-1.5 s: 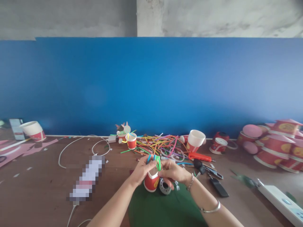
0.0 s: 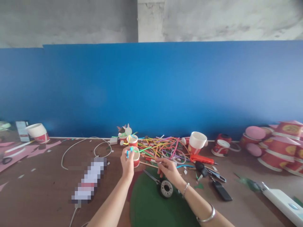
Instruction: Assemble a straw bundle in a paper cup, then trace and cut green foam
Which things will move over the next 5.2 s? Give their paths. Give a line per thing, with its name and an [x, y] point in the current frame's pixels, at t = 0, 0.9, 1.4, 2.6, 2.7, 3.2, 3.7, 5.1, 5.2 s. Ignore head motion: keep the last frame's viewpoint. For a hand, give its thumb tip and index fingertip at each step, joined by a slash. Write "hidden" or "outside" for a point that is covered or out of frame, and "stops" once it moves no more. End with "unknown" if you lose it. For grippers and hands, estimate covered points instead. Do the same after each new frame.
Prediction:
red paper cup with blue and green straws: hidden [149, 175] [151, 178] [151, 179] [151, 179] [158, 184] [157, 172] [158, 179] [159, 180]
thin straw strip: [156, 162] [157, 160] [158, 159] [156, 156] [156, 156] [156, 156] hidden hidden hidden
right hand: [157, 162]/[155, 163] [157, 162]/[157, 166] [160, 157]/[158, 159] [157, 154]/[155, 155] [157, 154]/[156, 156] [156, 157]/[156, 161] [161, 149]/[160, 154] [159, 152]/[158, 159] [158, 153]/[158, 160]

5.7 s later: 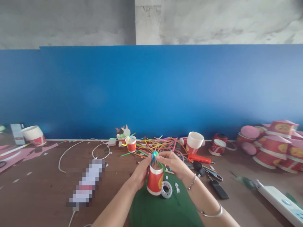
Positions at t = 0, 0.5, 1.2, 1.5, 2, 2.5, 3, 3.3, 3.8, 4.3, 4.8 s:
red paper cup with blue and green straws: [155, 179] [153, 176] [159, 180] [154, 179] [153, 181] [161, 174] [153, 165] [152, 164] [133, 156] [128, 158] [130, 158]
small tape roll: [166, 189] [166, 189] [166, 189] [166, 189] [166, 189] [166, 189] [166, 189] [166, 189] [166, 189] [166, 189] [167, 182]
thin straw strip: [160, 156] [162, 157] [161, 157] [159, 157] [159, 157] [162, 152] [158, 151] [161, 153] [166, 147] [162, 153] hidden
left hand: [154, 155]/[159, 157] [152, 154]/[157, 155] [154, 156]/[161, 160] [154, 158]/[158, 159] [154, 156]/[155, 160] [169, 177]/[163, 159] [160, 164]/[150, 153] [159, 162]/[149, 151] [141, 154]/[127, 150] [135, 160]/[119, 154] [161, 222]/[163, 190]
right hand: [156, 157]/[153, 161] [154, 156]/[160, 165] [156, 155]/[166, 166] [156, 156]/[166, 166] [154, 155]/[161, 163] [161, 151]/[166, 158] [161, 151]/[160, 147] [164, 148]/[161, 147] [169, 147]/[168, 146] [164, 154]/[162, 157] [169, 185]/[164, 176]

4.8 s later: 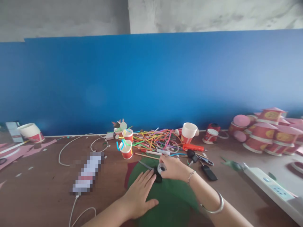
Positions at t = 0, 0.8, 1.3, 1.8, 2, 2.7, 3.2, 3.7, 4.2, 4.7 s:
small tape roll: [162, 169] [147, 190] [147, 179] [146, 183] [146, 183] [146, 183] [144, 182] [138, 177] [142, 180] [141, 177]
white marker with red end: [152, 153] [152, 153] [152, 153] [150, 150] [149, 150] [149, 150] [152, 162] [156, 157] [152, 160] [152, 163]
left hand: [156, 203]/[158, 176] [151, 208]/[150, 172] [147, 189]/[150, 169] [146, 192]/[150, 169] [146, 195]/[150, 170] [147, 189]/[148, 171] [144, 192]/[149, 171] [137, 168]/[142, 170] [142, 172]/[144, 168] [142, 184]/[142, 171]
right hand: [165, 172]/[160, 164] [166, 154]/[162, 155] [155, 152]/[153, 153] [154, 149]/[151, 145] [152, 149]/[150, 152] [154, 157]/[150, 146] [157, 159]/[153, 149] [154, 151]/[150, 156] [148, 156]/[145, 163] [146, 162]/[146, 164]

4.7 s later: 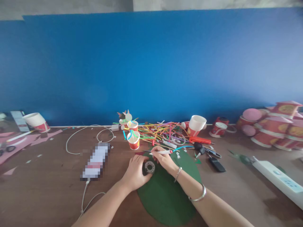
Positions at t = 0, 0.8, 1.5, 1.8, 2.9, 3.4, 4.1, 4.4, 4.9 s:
white marker with red end: [162, 153] [160, 152] [158, 151] [153, 147] [142, 149] [149, 148] [162, 158] [165, 168] [161, 184]
left hand: [149, 174]/[149, 162] [154, 182]/[151, 165] [155, 182]/[153, 165] [153, 182]/[153, 166] [152, 182]/[153, 166] [149, 181]/[153, 166] [146, 171]/[153, 168] [147, 168]/[149, 172] [149, 166]/[152, 170]
right hand: [153, 153]/[153, 155] [153, 152]/[153, 152] [152, 152]/[153, 154] [152, 146]/[149, 154] [141, 152]/[145, 155] [147, 150]/[150, 154] [158, 158]/[159, 163] [160, 166]/[162, 171] [157, 178]/[155, 181]

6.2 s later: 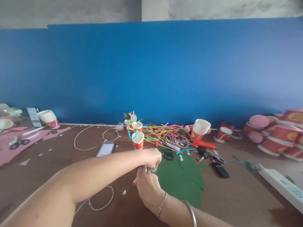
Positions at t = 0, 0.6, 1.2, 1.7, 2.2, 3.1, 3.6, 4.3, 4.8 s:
small tape roll: [152, 168] [152, 168] [152, 168] [152, 168] [151, 168] [152, 162] [153, 176] [154, 177] [153, 172]
white marker with red end: [136, 180] [141, 188] [159, 188] [169, 172] [175, 164] [174, 164] [174, 164] [173, 162] [168, 163]
left hand: [152, 167]/[155, 169] [152, 167]/[155, 169] [152, 167]/[154, 169] [152, 167]/[155, 169] [154, 172]/[154, 170] [150, 168]/[151, 154] [153, 185]/[154, 163] [154, 185]/[153, 162] [152, 179]/[153, 159]
right hand: [141, 177]/[141, 172] [145, 185]/[142, 181] [157, 185]/[151, 184] [165, 174]/[160, 176] [168, 161]/[164, 162] [168, 160]/[164, 162] [167, 161]/[164, 162] [169, 159]/[162, 158] [162, 160]/[158, 158]

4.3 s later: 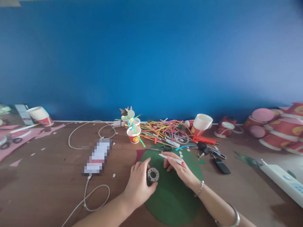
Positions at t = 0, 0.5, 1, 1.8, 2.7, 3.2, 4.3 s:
small tape roll: [152, 175] [151, 170] [150, 165] [147, 162] [147, 159] stops
white marker with red end: [172, 160] [167, 160] [165, 174] [162, 168] [163, 168] [163, 165] [156, 150]
left hand: [152, 182]/[151, 160] [151, 177]/[151, 157] [149, 170]/[146, 152] [147, 167]/[145, 151] [147, 163]/[145, 150] [146, 163]/[147, 155] [146, 164]/[147, 155]
right hand: [168, 157]/[161, 155] [161, 157]/[156, 155] [169, 206]/[158, 171] [161, 175]/[161, 165] [163, 174]/[162, 165] [161, 171]/[161, 162] [152, 146]/[153, 152]

